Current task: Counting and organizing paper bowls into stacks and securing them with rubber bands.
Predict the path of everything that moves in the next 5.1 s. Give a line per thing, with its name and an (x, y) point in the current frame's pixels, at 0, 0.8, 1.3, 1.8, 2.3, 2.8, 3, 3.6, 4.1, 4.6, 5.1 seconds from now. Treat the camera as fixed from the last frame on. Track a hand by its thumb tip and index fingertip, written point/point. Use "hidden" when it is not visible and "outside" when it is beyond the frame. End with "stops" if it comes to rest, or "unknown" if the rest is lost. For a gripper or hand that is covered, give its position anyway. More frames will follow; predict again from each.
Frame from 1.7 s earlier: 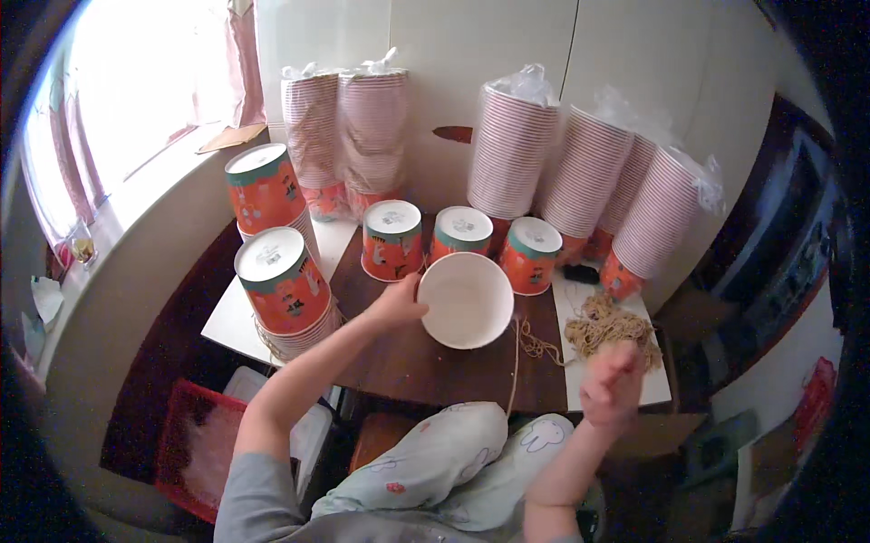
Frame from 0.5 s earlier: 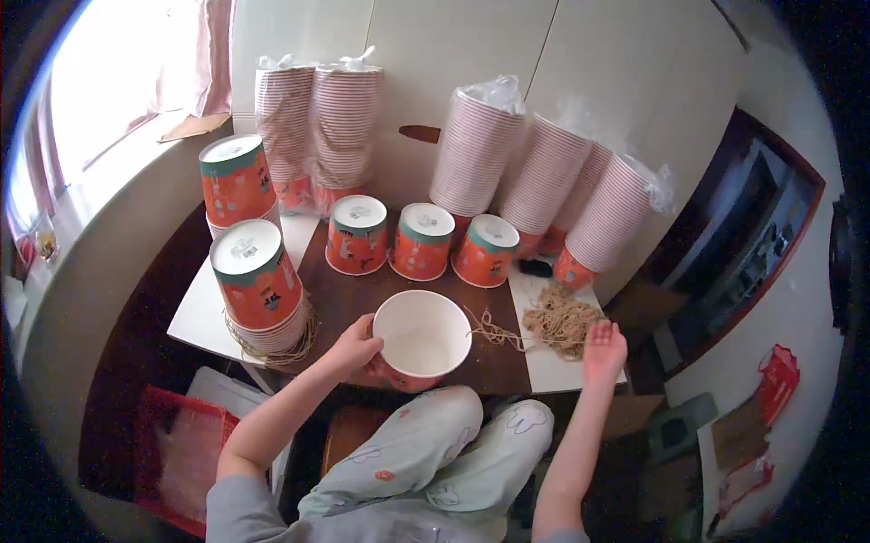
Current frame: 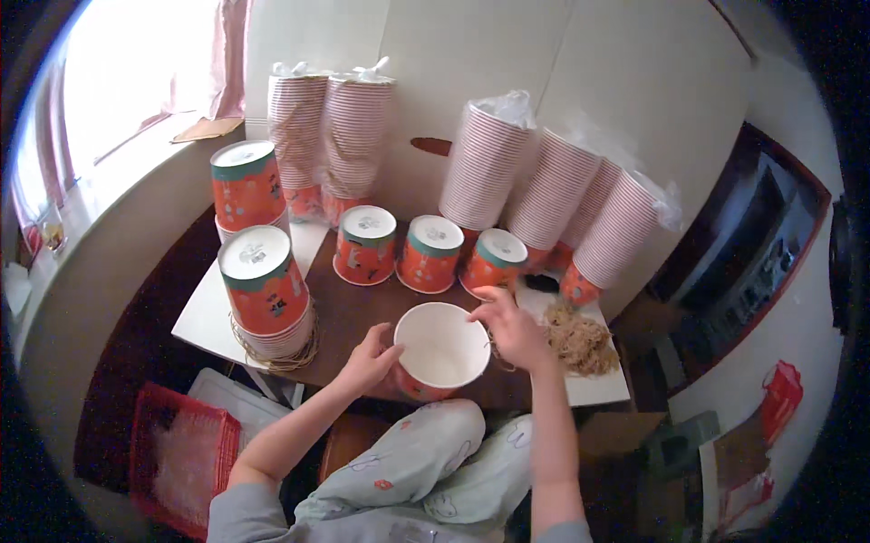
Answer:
length of tan twine: (492, 346) (411, 351) (409, 356) (409, 359) (406, 330) (400, 335) (396, 340) (393, 341) stops
left hand: (398, 345)/(394, 328) (373, 329)/(397, 351) (392, 354)/(402, 370) (397, 368)/(395, 371) (401, 338)/(392, 329) (395, 338)/(390, 329) (385, 343)/(387, 335) (385, 349)/(389, 341) (387, 347)/(387, 340) (384, 345)/(380, 342) (373, 338)/(372, 342)
right hand: (491, 312)/(484, 292) (431, 346)/(424, 340) (432, 342)/(427, 339) (434, 341)/(429, 337) (406, 332)/(402, 322) (408, 335)/(408, 333) (406, 341)/(408, 339) (403, 337)/(406, 338) (400, 341)/(403, 340) stops

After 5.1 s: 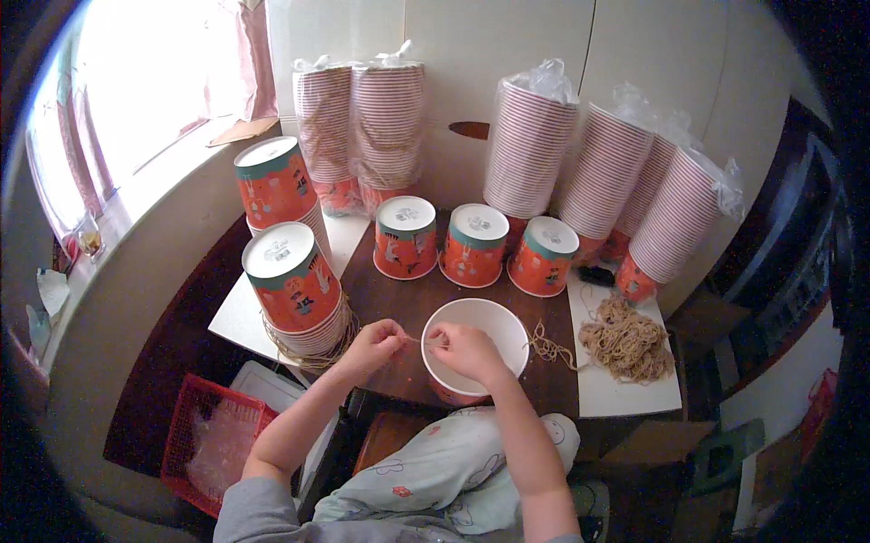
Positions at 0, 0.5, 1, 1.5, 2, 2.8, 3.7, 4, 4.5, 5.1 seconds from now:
length of tan twine: (420, 341) (436, 319) (450, 322) (447, 328) (438, 336) (436, 327) (424, 339) stops
left hand: (403, 337)/(403, 342) (431, 294)/(435, 297) (442, 319)/(441, 318) (441, 332)/(439, 332) (433, 325)/(434, 328) (432, 327)/(429, 322) (413, 346)/(413, 338) (415, 339)/(417, 332) (425, 342)/(422, 335) (413, 335)/(411, 328)
right hand: (434, 345)/(434, 338) (427, 335)/(426, 320) (453, 308)/(454, 306) (457, 323)/(457, 316) (436, 343)/(440, 339) (430, 336)/(434, 318) (430, 339)/(438, 319) (429, 337)/(438, 319) (430, 336)/(440, 321) (431, 340)/(436, 329)

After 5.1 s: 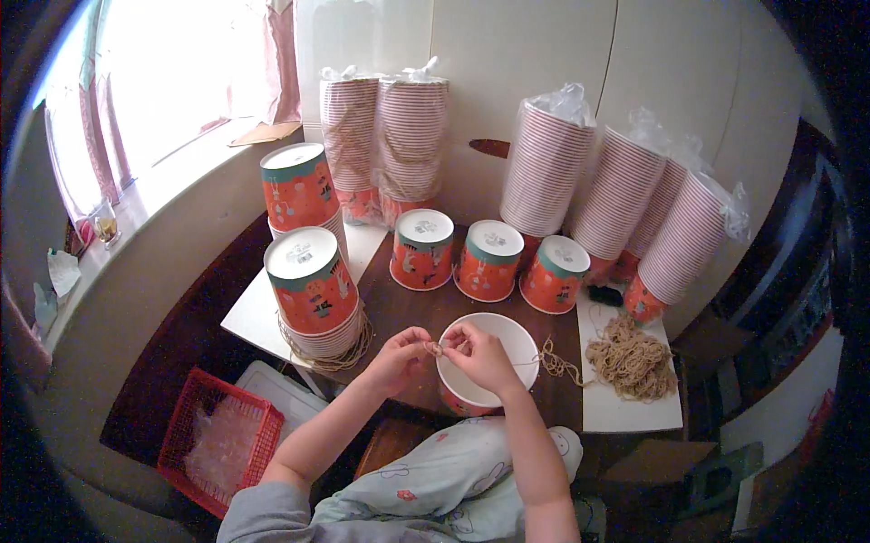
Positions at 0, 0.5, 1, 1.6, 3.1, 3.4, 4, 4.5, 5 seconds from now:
orange paper bowl: (488, 364) (488, 364) (488, 364) (479, 364) (477, 364) (477, 364) (474, 367) (467, 367) (466, 368)
left hand: (428, 343)/(426, 337) (429, 341)/(426, 336) (430, 344)/(423, 337) (414, 333)/(406, 326) (440, 340)/(438, 339) (439, 337)/(439, 333) (438, 338)/(446, 325) (433, 338)/(443, 320) (432, 336)/(436, 320)

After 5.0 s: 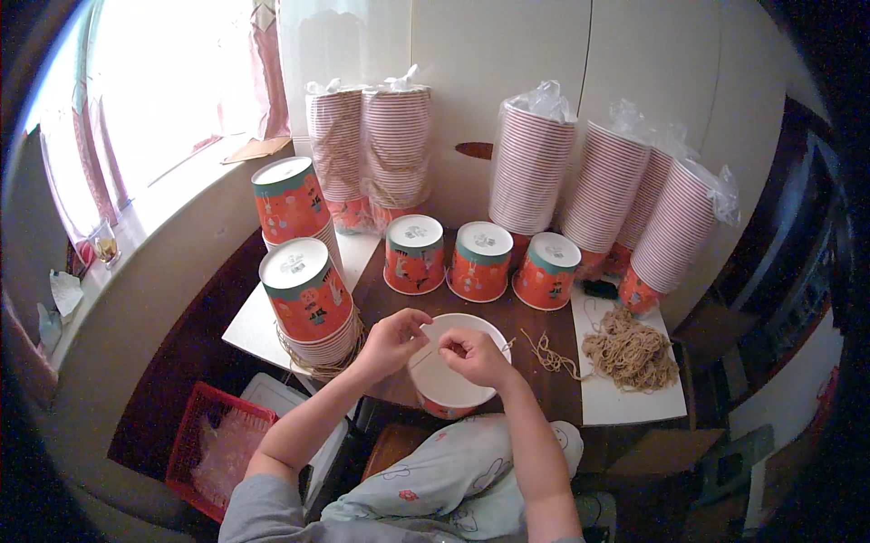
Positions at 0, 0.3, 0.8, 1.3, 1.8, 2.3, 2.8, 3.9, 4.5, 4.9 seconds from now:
length of tan twine: (432, 350) (434, 349) (443, 345) (438, 342) (437, 344) (441, 347) (415, 362) stops
left hand: (424, 338)/(427, 322) (422, 347)/(424, 332) (436, 348)/(434, 340) (426, 351)/(424, 345) (407, 362)/(404, 356) (404, 368)/(400, 366) (404, 363)/(405, 362) (403, 360)/(402, 357) (395, 364)/(393, 364) (390, 366)/(389, 368)
right hand: (443, 351)/(441, 352) (447, 347)/(446, 346) (447, 344)/(448, 341) (444, 342)/(447, 338) (465, 327)/(466, 325) (476, 322)/(476, 321) (423, 365)/(421, 347) (419, 353)/(423, 353) (424, 351)/(431, 352) (434, 349)/(443, 350)

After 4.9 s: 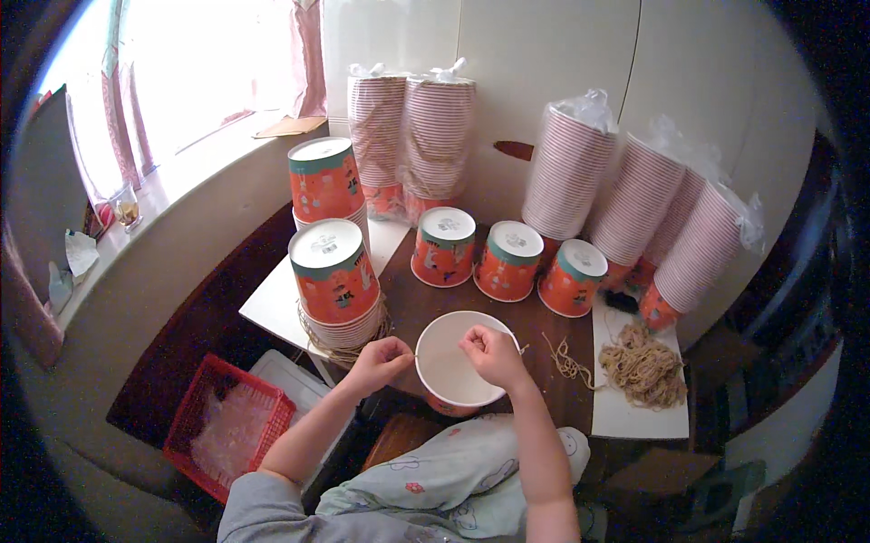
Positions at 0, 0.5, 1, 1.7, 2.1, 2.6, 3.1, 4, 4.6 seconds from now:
orange paper bowl: (466, 364) (474, 363) (468, 345) (471, 346) (337, 193) (332, 238) (334, 262) stops
orange paper bowl: (444, 247) (444, 247) (444, 247) (444, 247) (444, 247) (444, 247) (444, 247) (443, 247) (480, 307)
length of tan twine: (438, 352) (429, 354) (445, 356) (509, 337) hidden hidden hidden hidden hidden
left hand: (412, 356)/(410, 358) (412, 354)/(410, 356) (422, 361)/(420, 362) (427, 340)/(421, 343) (300, 257)/(288, 261) (293, 268)/(291, 266) (318, 281)/(308, 250) (435, 246)/(435, 237) (409, 291)/(413, 295)
right hand: (459, 343)/(467, 345) (443, 350)/(450, 354) (464, 328)/(464, 339) (440, 395)/(443, 388) (381, 365)/(378, 354) (353, 345)/(352, 336) (362, 364)/(358, 353) (466, 362)/(469, 358) (563, 292)/(550, 280)

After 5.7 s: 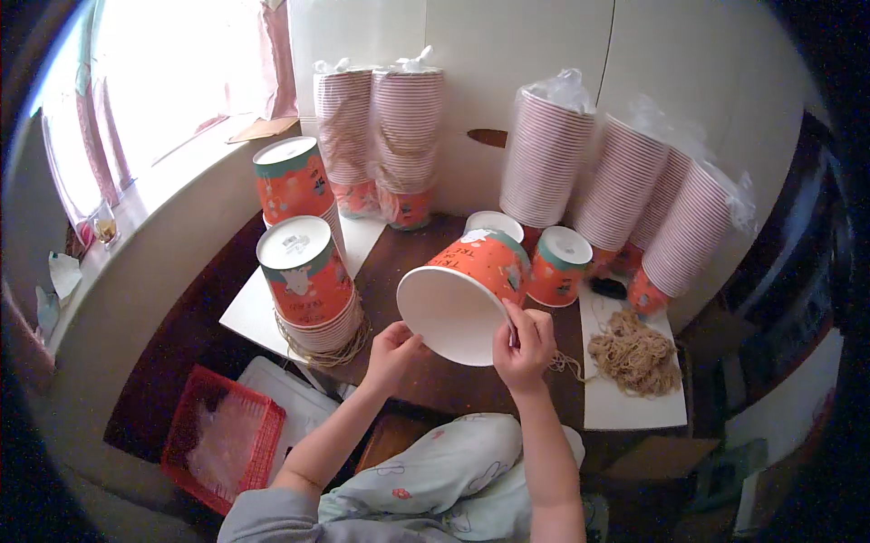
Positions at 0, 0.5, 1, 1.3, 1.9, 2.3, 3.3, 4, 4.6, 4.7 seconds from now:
orange paper bowl: (465, 296) (466, 311) (440, 335) (420, 367) (434, 400) (435, 398) (484, 362) stops
length of tan twine: hidden hidden hidden hidden hidden hidden (552, 307) (455, 333) (529, 344) (528, 343)
left hand: (419, 332)/(420, 323) (421, 346)/(424, 344) (388, 327)/(393, 326) (392, 341)/(397, 328) (421, 361)/(417, 355) (426, 357)/(422, 349) (435, 351)/(435, 338) (446, 324)/(449, 347) (439, 333)/(433, 334) (438, 334)/(435, 330)
right hand: (508, 321)/(508, 301) (475, 344)/(488, 303) (453, 378)/(455, 345) (472, 340)/(472, 323) (438, 361)/(433, 351) (445, 348)/(447, 342) (550, 260)/(551, 264) (463, 332)/(465, 327) (451, 331)/(451, 326) (449, 331)/(451, 327)

